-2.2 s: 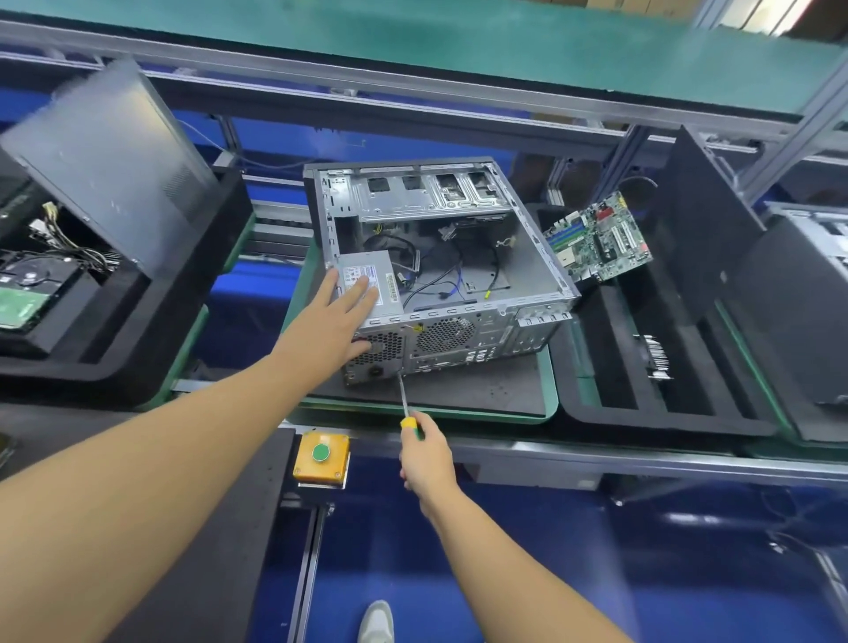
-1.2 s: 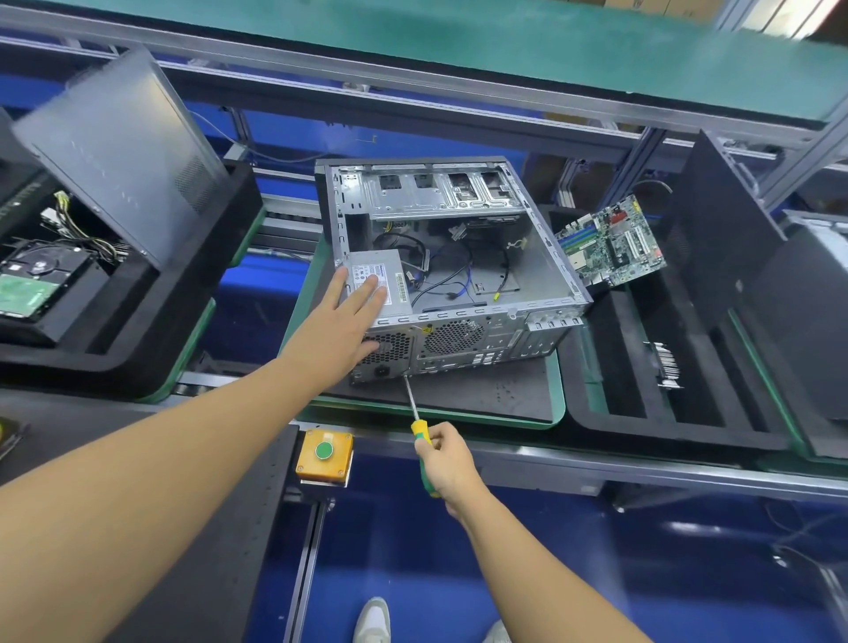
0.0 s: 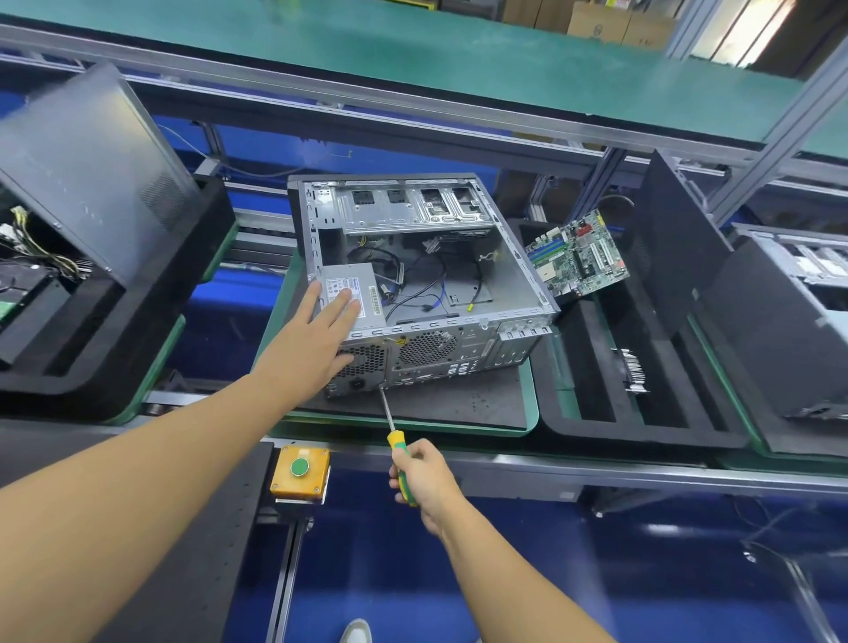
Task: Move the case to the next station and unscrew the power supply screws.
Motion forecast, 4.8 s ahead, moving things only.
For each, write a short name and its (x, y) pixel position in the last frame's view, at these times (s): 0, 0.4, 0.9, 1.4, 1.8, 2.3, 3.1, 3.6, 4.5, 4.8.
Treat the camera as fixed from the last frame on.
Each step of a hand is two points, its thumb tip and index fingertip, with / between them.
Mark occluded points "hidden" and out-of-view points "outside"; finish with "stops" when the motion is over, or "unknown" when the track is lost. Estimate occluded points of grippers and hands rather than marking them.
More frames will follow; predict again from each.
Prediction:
left hand: (352, 356)/(352, 300) (354, 354)/(352, 298) (355, 353)/(356, 296) (352, 355)/(352, 298) (352, 355)/(353, 298) (352, 355)/(354, 301) (351, 356)/(352, 301) (331, 379)/(329, 346) (406, 425)/(397, 420) (401, 408)/(401, 413)
right hand: (397, 451)/(395, 460) (393, 456)/(377, 466) (400, 451)/(382, 463) (402, 450)/(386, 461) (396, 448)/(394, 459) (393, 448)/(390, 461) (397, 464)/(390, 465) (404, 458)/(387, 462) (402, 445)/(400, 453) (412, 450)/(403, 462)

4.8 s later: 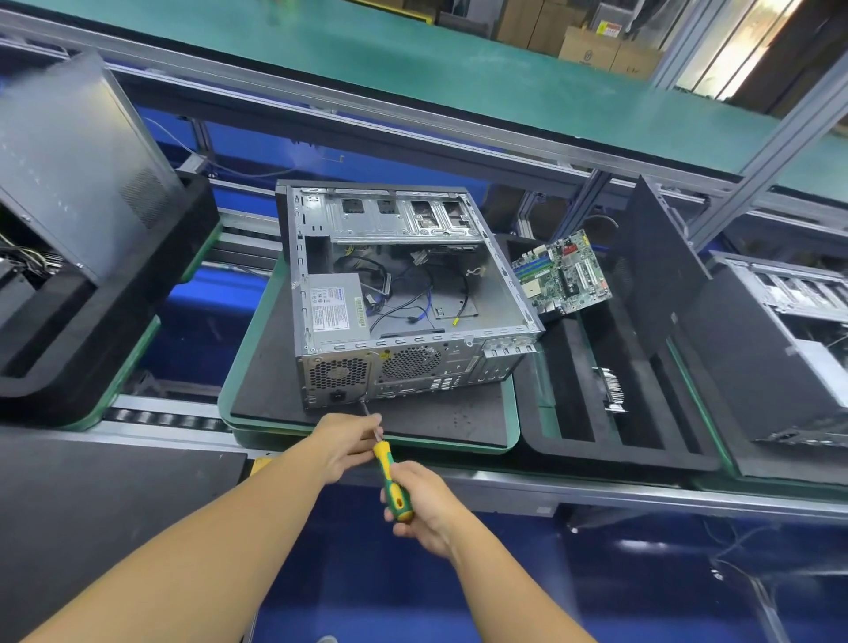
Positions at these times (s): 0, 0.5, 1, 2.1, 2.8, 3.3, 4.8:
green and yellow screwdriver: (383, 455) (383, 456) (390, 451) (639, 443) (526, 383) (384, 388) (338, 428)
left hand: (382, 422)/(382, 427) (368, 419)/(365, 419) (368, 401)/(363, 411) (558, 395)/(565, 397) (449, 320)/(462, 301) (312, 382)/(357, 294) (311, 383)/(360, 297)
right hand: (391, 466)/(382, 478) (391, 474)/(386, 471) (385, 480)/(398, 459) (629, 453)/(625, 447) (526, 385)/(514, 388) (378, 387)/(363, 391) (332, 441)/(336, 405)

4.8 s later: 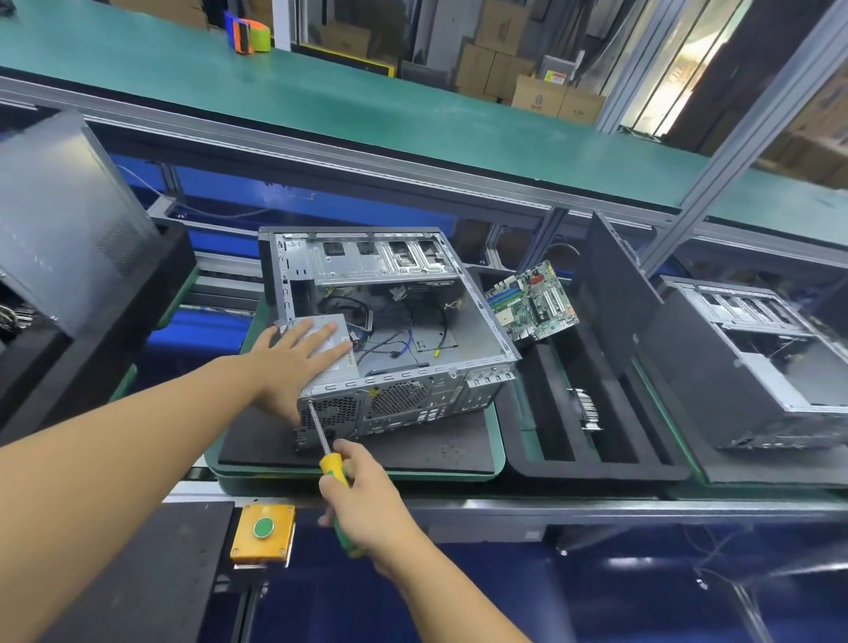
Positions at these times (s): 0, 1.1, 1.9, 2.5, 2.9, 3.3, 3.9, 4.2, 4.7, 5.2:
right hand: (327, 481)/(329, 445) (338, 478)/(315, 499) (310, 493)/(323, 497) (317, 488)/(327, 486) (315, 493)/(317, 493) (338, 482)/(307, 496) (332, 489)/(307, 502) (328, 486)/(330, 487) (318, 498)/(328, 487) (320, 498)/(325, 481)

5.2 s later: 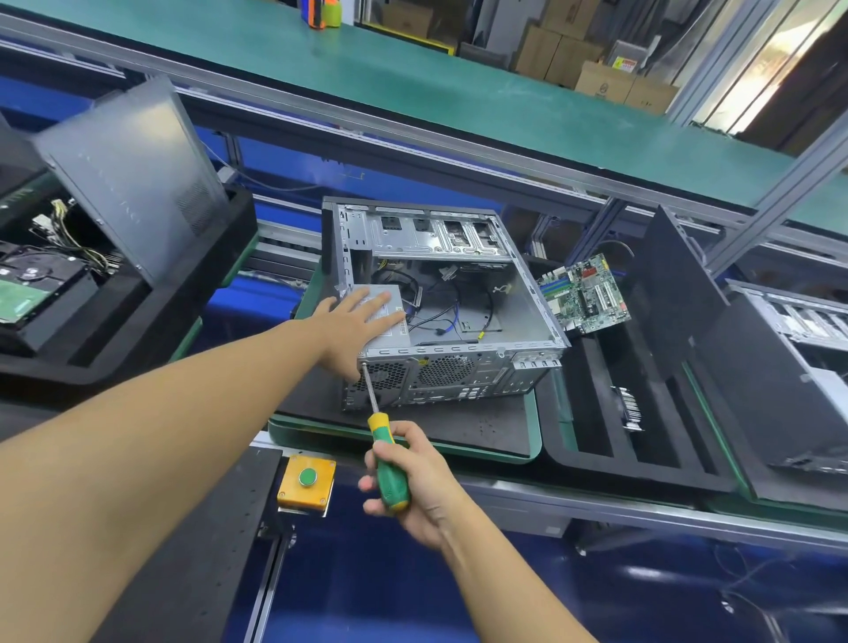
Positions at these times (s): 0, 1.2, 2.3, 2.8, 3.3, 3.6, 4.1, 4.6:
green and yellow screwdriver: (380, 430) (379, 434) (389, 445) (383, 444) (383, 443) (433, 439) (630, 372) (736, 342)
left hand: (354, 375)/(400, 308) (363, 375)/(375, 299) (382, 393)/(387, 387) (376, 396)/(381, 392) (376, 368)/(378, 374) (377, 367)/(384, 373) (550, 404)/(543, 416) (586, 405)/(587, 399)
right hand: (370, 451)/(374, 437) (368, 444)/(378, 442) (376, 442)/(379, 443) (391, 439)/(364, 446) (374, 445)/(371, 443) (423, 447)/(422, 443) (581, 381)/(575, 380) (673, 360)/(669, 354)

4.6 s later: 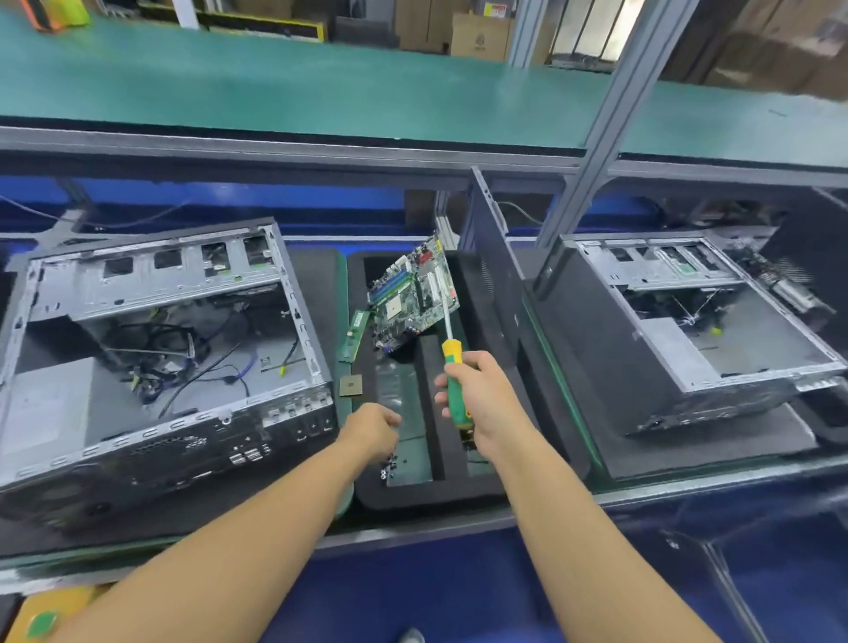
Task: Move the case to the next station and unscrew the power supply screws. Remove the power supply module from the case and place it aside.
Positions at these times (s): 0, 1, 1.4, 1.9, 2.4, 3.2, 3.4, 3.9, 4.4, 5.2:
green and yellow screwdriver: (453, 355) (117, 318) (81, 355) (234, 371) hidden hidden hidden (166, 376) stops
gray metal power supply: (60, 422) (60, 422) (60, 422) (60, 422) (48, 399) (44, 402) (56, 407) (54, 405) (65, 400) (63, 400)
left hand: (390, 434)/(400, 421) (64, 507)/(62, 386) (86, 480)/(67, 381) (49, 473)/(60, 385) (49, 487)/(40, 383) outside/(6, 377) (20, 508)/(36, 407) (14, 472)/(43, 410) (26, 412)/outside (6, 415)/(11, 373)
right hand: (449, 368)/(449, 360) (134, 344)/(133, 330) (94, 376)/(97, 363) (225, 381)/(245, 370) (41, 452)/(34, 358) (58, 446)/(41, 362) (66, 456)/(16, 364) (61, 444)/outside (89, 439)/(17, 360) (91, 439)/(30, 359)

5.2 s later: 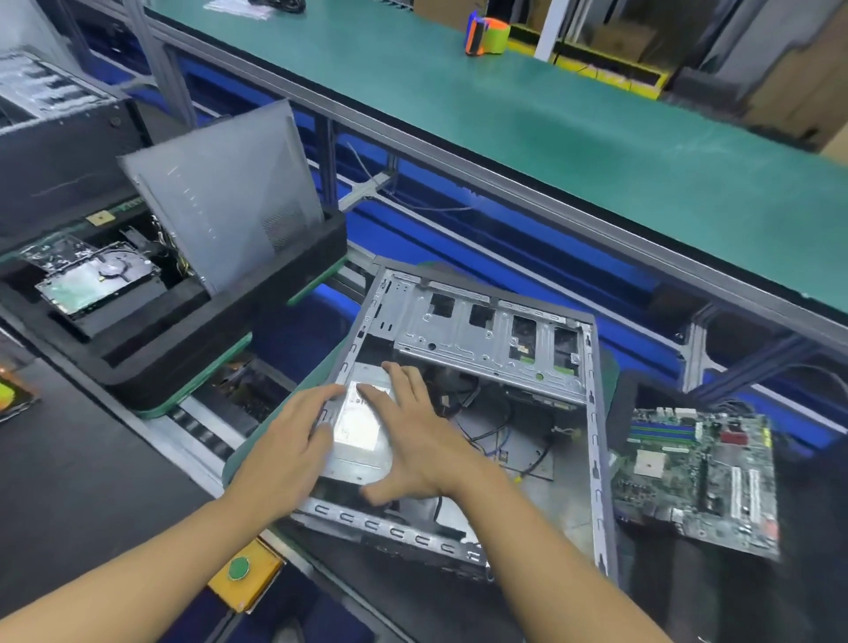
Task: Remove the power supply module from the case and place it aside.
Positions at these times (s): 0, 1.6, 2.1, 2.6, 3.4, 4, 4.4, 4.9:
gray metal power supply: (360, 427) (421, 376) (306, 253) (402, 235) (745, 443) outside outside outside
left hand: (325, 420)/(345, 386) (423, 420)/(380, 275) unknown
right hand: (366, 490)/(361, 379) (437, 337)/(467, 298) (479, 367)/(470, 357) (613, 353)/(609, 412) outside/(690, 425) outside outside outside

